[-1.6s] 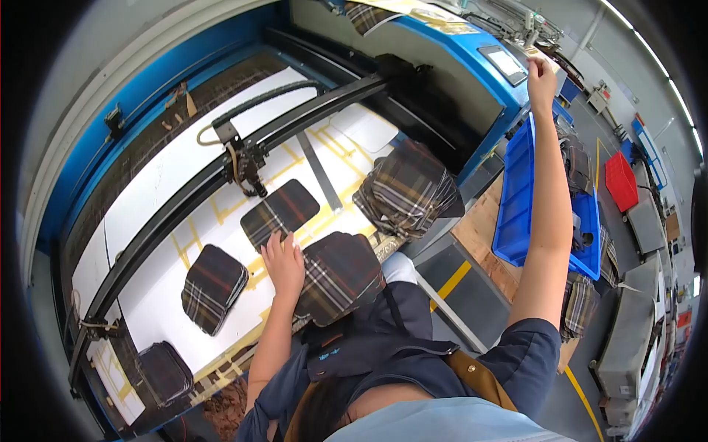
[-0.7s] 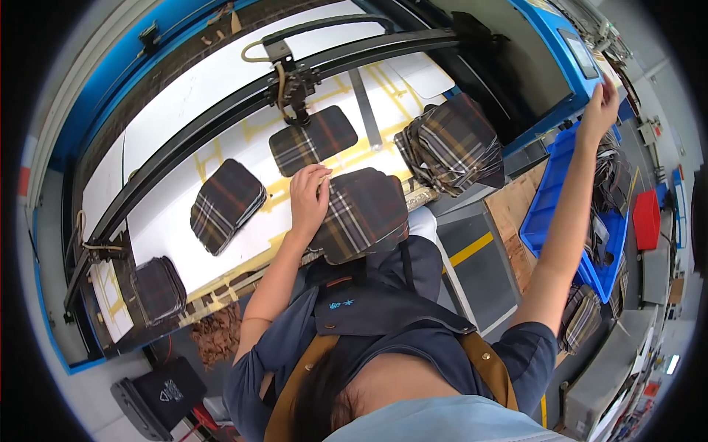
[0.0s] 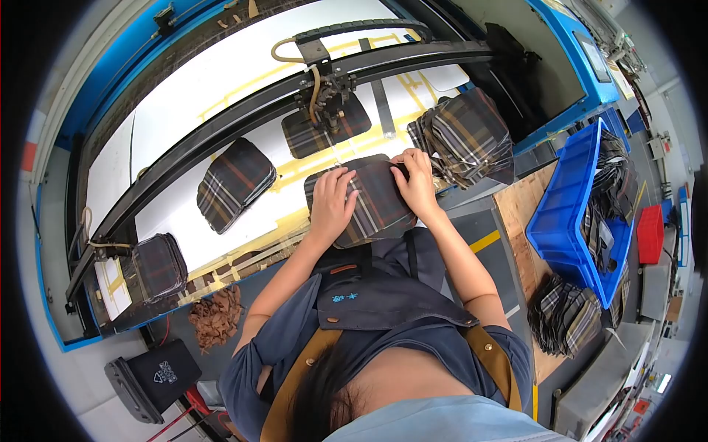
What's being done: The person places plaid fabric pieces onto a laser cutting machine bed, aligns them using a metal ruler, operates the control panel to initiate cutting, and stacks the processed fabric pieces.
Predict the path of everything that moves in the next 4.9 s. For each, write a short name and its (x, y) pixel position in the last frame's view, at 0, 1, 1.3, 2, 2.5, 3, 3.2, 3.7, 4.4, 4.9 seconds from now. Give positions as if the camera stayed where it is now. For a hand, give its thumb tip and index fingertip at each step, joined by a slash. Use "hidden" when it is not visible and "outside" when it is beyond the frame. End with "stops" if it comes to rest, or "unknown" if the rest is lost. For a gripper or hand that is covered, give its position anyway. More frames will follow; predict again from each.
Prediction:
left hand: (355, 193)/(351, 174) (345, 177)/(347, 169) unknown

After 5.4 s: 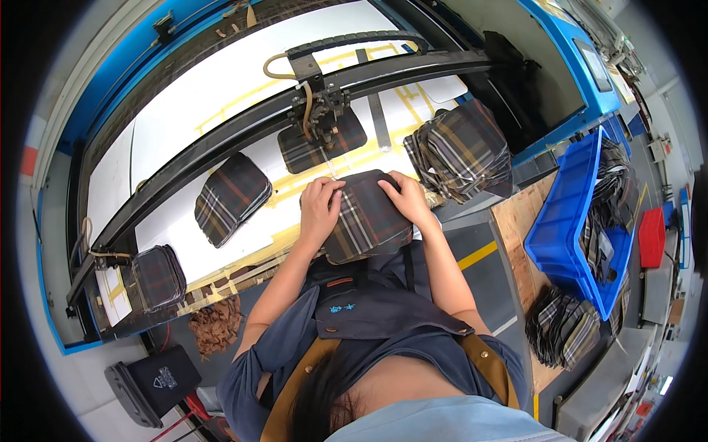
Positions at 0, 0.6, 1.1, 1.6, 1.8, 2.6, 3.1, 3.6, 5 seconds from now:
dark plaid fabric piece: (322, 140) (323, 138) (237, 171) (232, 194) stops
dark plaid fabric piece: (364, 213) (354, 213) (354, 217) (340, 190) (326, 147) (318, 140) stops
metal ruler: (377, 109) (377, 109) (377, 109) (377, 109) (377, 109) (377, 109) (370, 99) (342, 117) (327, 137)
left hand: (339, 193)/(341, 186) (296, 152)/(293, 144) (216, 197)/(213, 180) (252, 198)/(238, 181) (292, 169)/(274, 156) (287, 159)/(286, 148) (324, 163)/(324, 153) (323, 163)/(318, 151) (329, 163)/(329, 150)
right hand: (381, 183)/(384, 180) (382, 184)/(385, 181) (382, 187)/(387, 182) (368, 153)/(371, 148) (356, 124)/(358, 121) (350, 120)/(352, 102) (379, 129)/(385, 124) (358, 129)/(358, 124) (355, 131)/(366, 131)

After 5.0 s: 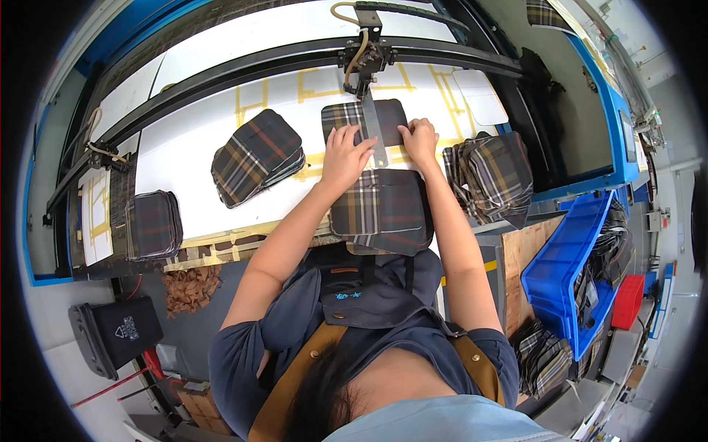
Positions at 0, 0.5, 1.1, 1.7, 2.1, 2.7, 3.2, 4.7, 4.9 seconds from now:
metal ruler: (373, 125) (373, 125) (373, 125) (373, 125) (372, 126) (388, 115) (417, 115) stops
left hand: (370, 152)/(374, 139) (370, 152)/(375, 140) (365, 163)/(368, 148) (363, 162)/(367, 147) (363, 163)/(367, 147) (362, 162)/(366, 147) (363, 163)/(369, 147) (338, 199)/(341, 189) (296, 196)/(297, 187)
right hand: (399, 127)/(409, 131) (403, 133)/(414, 136) (407, 139)/(417, 137) (407, 135)/(415, 132) (378, 141)/(383, 140) (391, 133)/(400, 140) (590, 113)/(586, 107) (633, 161)/(635, 152) (633, 160)/(634, 150)

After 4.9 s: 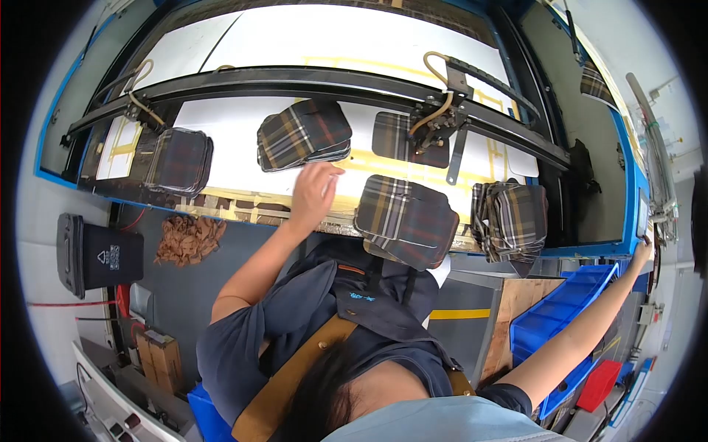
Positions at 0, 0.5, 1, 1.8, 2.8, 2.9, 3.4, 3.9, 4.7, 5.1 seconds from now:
left hand: (335, 179)/(340, 172) (313, 151)/(317, 137) (311, 164)/(309, 140) (371, 209)/(378, 191) (372, 208)/(380, 193) unknown
right hand: (642, 241)/(645, 232) (642, 238)/(645, 231) (641, 239)/(645, 232) (635, 253)/(644, 246) (438, 218)/(444, 220) (440, 217)/(447, 216) (440, 218)/(450, 208) (446, 210)/(446, 210) stops

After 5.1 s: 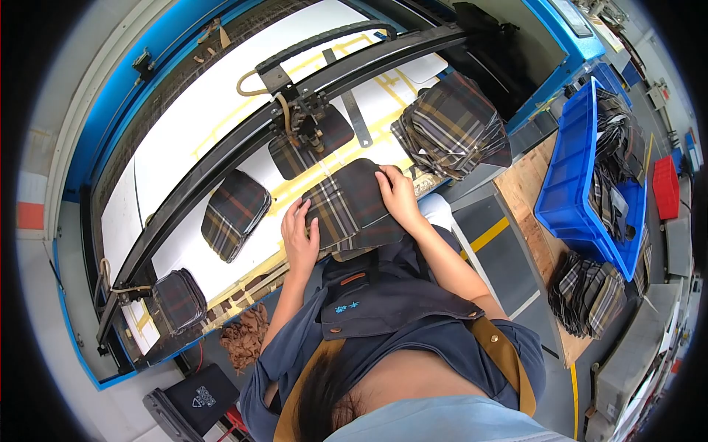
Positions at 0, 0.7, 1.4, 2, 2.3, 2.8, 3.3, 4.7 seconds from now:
dark plaid fabric piece: (311, 143) (311, 143) (308, 141) (236, 208) stops
dark plaid fabric piece: (347, 202) (345, 203) (343, 204) (345, 204) (316, 171) (307, 141) stops
metal ruler: (351, 107) (351, 107) (351, 107) (351, 107) (351, 107) (351, 107) (338, 96) (305, 134)
left hand: (314, 220)/(308, 203) (302, 199)/(293, 182) (274, 157)/(272, 143) (216, 240)/(204, 231) (272, 197)/(256, 179) (281, 161)/(273, 151) (286, 160)/(281, 149) (311, 168)/(308, 156)
right hand: (378, 173)/(379, 169) (378, 174)/(378, 170) (378, 174)/(378, 171) (376, 178)/(376, 172) (346, 143)/(347, 138) (338, 120)/(334, 109) (350, 122)/(354, 115) (323, 156)/(322, 139)

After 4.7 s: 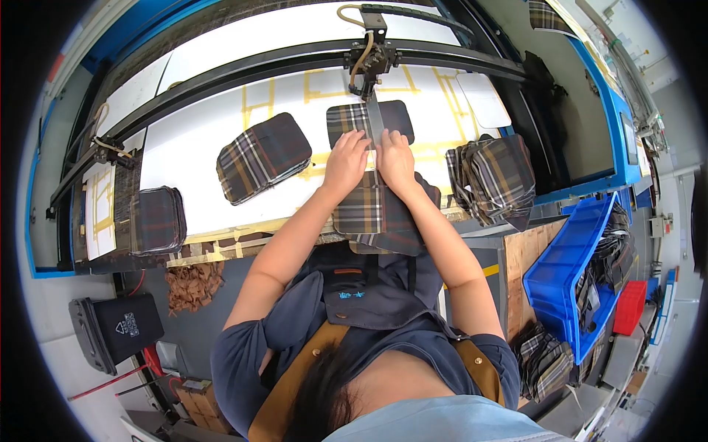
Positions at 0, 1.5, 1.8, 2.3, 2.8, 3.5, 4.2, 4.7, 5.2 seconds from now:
metal ruler: (375, 119) (377, 122) (377, 122) (377, 122) (377, 122) (378, 128) (430, 110) stops
right hand: (379, 147)/(386, 132) (405, 135)/(414, 139) (404, 133)/(414, 136) (402, 109)/(410, 113) (407, 137)/(414, 123) (380, 141)/(386, 144) (547, 110)/(548, 105) (635, 163)/(638, 149) (632, 163)/(640, 162)

